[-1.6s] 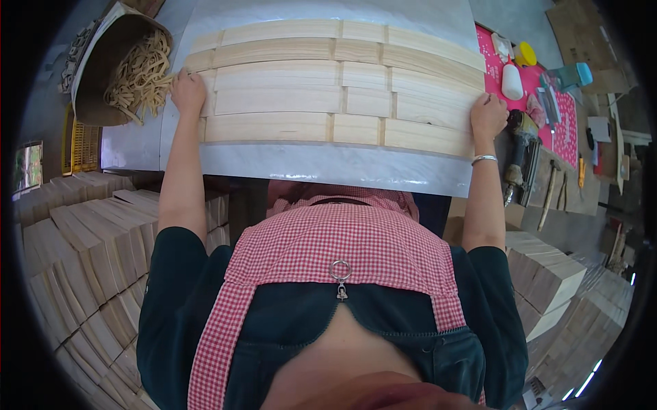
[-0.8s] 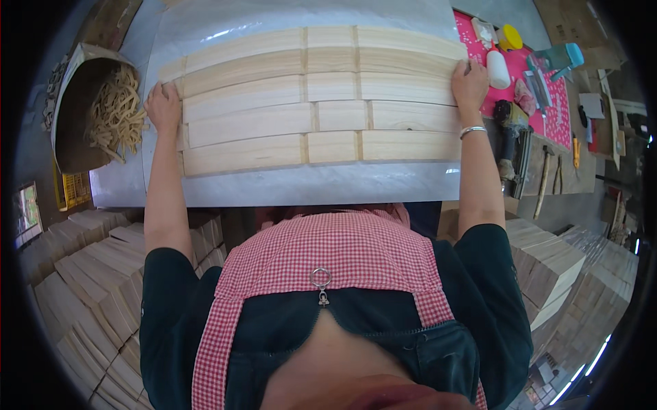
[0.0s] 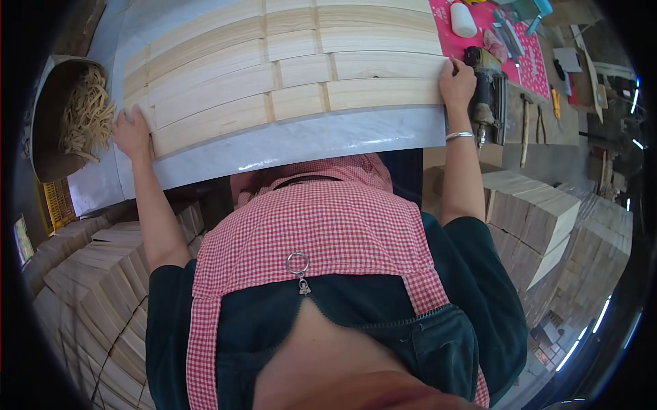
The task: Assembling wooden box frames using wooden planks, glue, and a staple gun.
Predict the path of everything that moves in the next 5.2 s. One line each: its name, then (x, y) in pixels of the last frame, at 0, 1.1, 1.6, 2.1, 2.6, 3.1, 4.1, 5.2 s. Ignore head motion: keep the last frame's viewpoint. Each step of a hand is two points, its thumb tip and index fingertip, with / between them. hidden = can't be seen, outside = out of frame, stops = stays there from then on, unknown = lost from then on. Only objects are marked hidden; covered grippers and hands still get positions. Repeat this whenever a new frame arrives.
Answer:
grooved wooden plank: (281, 104) (282, 103) (281, 105) (281, 86) (285, 71) (302, 61) stops
grooved wooden plank: (286, 73) (280, 72) (280, 74) (278, 57) (282, 45) (298, 36) stops
grooved wooden plank: (277, 46) (277, 47) (277, 48) (276, 32) (280, 21) (299, 11) stops
grooved wooden plank: (274, 23) (276, 29) (275, 24) (274, 11) (276, 2) stops
grooved wooden plank: (273, 4) hidden hidden outside outside stops
white glue bottle with red nozzle: (462, 18) (462, 18) (462, 18) (462, 18) (462, 18) (462, 18) (499, 21) (460, 16)
left hand: (137, 106)/(123, 110) (147, 134)/(128, 141) (151, 137)/(133, 135) (149, 120)/(131, 119) (150, 111)/(132, 111) (192, 66)/(174, 50) (270, 16)/outside unknown
right hand: (450, 63)/(455, 61) (445, 84)/(452, 78) (445, 85)/(450, 80) (443, 72)/(447, 67) (440, 64)/(446, 60) (475, 94)/(487, 91) (493, 19)/(501, 29) (469, 12)/(470, 27)

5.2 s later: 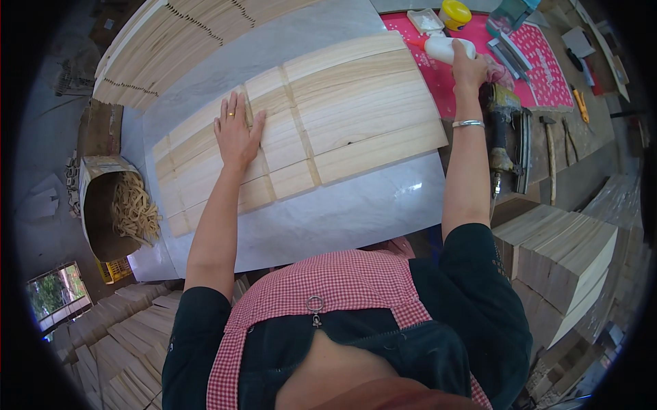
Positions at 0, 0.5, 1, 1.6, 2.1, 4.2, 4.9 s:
white glue bottle with red nozzle: (448, 49) (476, 82) (489, 100) (492, 97) (446, 52) (493, 159) (475, 119)
right hand: (455, 41)/(465, 55) (474, 78)/(491, 84) (500, 95)/(497, 103) (506, 95)/(505, 101) (454, 43)/(461, 57) (503, 148)/(506, 156) (482, 112)/(489, 122)

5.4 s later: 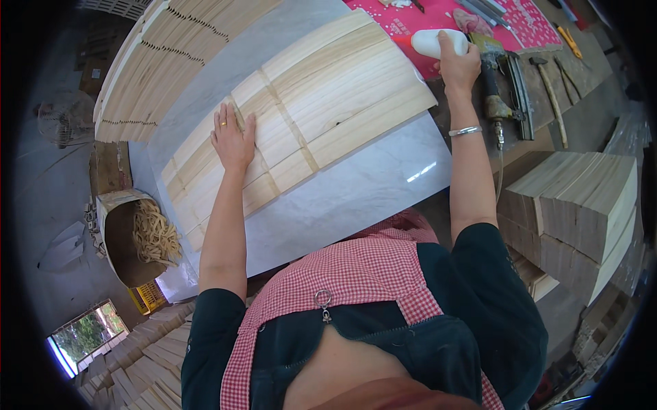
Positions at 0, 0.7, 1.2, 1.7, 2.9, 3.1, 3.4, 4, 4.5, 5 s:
white glue bottle with red nozzle: (437, 43) (408, 9) (448, 48) (482, 97) (301, 53) (312, 71) (341, 106) (365, 140) (354, 141) (265, 74)
right hand: (441, 34)/(456, 45) outside/(431, 12) (452, 38)/(466, 49) (488, 87)/(498, 98) (296, 49)/(323, 44) (308, 63)/(334, 62) (338, 98)/(361, 93) (363, 132)/(383, 124) (350, 134)/(369, 122) (256, 71)/(281, 61)

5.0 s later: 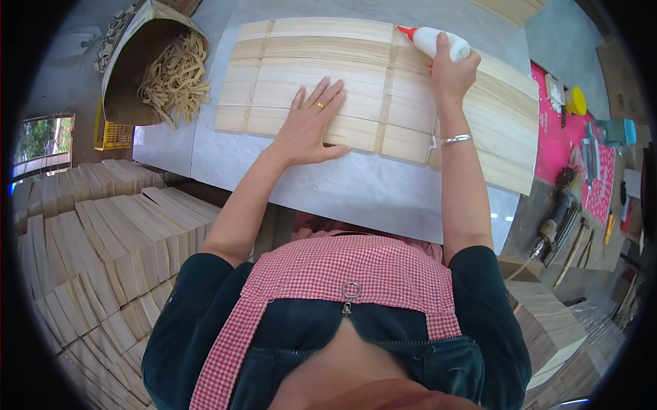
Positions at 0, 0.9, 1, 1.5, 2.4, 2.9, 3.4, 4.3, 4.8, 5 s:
white glue bottle with red nozzle: (439, 44) (428, 167) (428, 166) (313, 27) (285, 81) (269, 119) (476, 86) (542, 113) (562, 125) (562, 125)
left hand: (344, 148)/(344, 93) (346, 138)/(348, 89) (343, 135)/(343, 86) (335, 149)/(321, 116) (333, 143)/(325, 116) (326, 140)/(320, 118) (322, 145)/(315, 116) (315, 123)/(316, 96) (315, 126)/(314, 99) (321, 123)/(324, 96)
right hand: (441, 36)/(457, 49) (434, 162)/(451, 162) (438, 164)/(453, 163) (314, 19)/(339, 23) (284, 76)/(313, 71) (267, 113)/(298, 96) (470, 94)/(496, 95) (526, 197)/(528, 184) (563, 169)/(563, 156) (582, 155)/(585, 158)

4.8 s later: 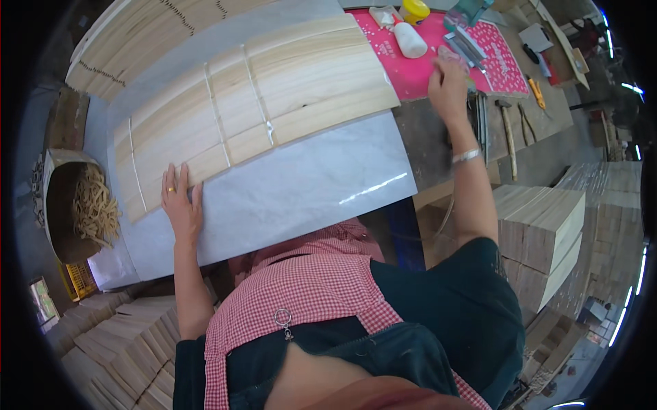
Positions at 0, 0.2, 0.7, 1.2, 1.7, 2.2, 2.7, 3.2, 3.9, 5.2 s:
grooved wooden plank: (236, 150) (236, 150) (249, 179) (244, 182) (223, 124) (234, 192) (237, 193) (230, 207) (232, 191) (236, 206)
left hand: (197, 188)/(184, 168) (200, 183)/(189, 161) (213, 212)/(199, 189) (158, 246)/(147, 231) (174, 199)/(172, 185) (190, 194)/(188, 186) (201, 213)/(186, 189) (216, 235)/(193, 201) (212, 231)/(183, 191) (228, 248)/(196, 202)
right hand: (434, 75)/(427, 63) (457, 50)/(463, 51) (354, 103)/(347, 76) (365, 114)/(358, 103) (306, 115)/(299, 105) (256, 207)/(254, 197) (259, 205)/(265, 196) (236, 245)/(205, 242) (243, 246)/(222, 240) (77, 190)/(84, 186)

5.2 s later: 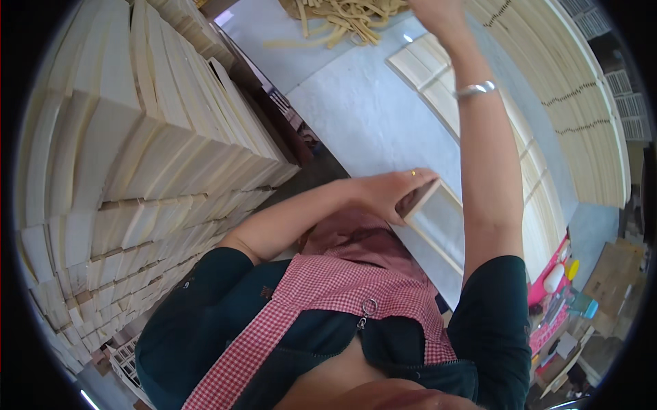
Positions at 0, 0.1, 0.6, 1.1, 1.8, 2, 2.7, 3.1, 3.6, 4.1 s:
grooved wooden plank: (450, 225) (452, 224) (455, 220) (464, 227) (454, 222) (454, 223) (460, 230) (462, 234) (460, 235) (481, 229)
tan rubber band: hidden (444, 29) (441, 169) (442, 188) (437, 239) (438, 239) (441, 247) (446, 252) (444, 253) (492, 218)
left hand: (400, 224)/(438, 178) (401, 223)/(435, 175) (399, 217)/(435, 154) (397, 205)/(435, 162) (388, 200)/(427, 157) (390, 202)/(428, 156) (433, 179)/(411, 180) (406, 220)/(416, 181) (402, 224)/(417, 186) (437, 163)/(426, 168)
right hand: outside (440, 13)/(443, 20) (440, 175)/(441, 171) (388, 206)/(403, 204) (498, 276)/(512, 259) (490, 266)/(500, 247) (514, 259)/(511, 258) (498, 277)/(493, 270) (492, 278)/(490, 271) (533, 253)/(509, 268)

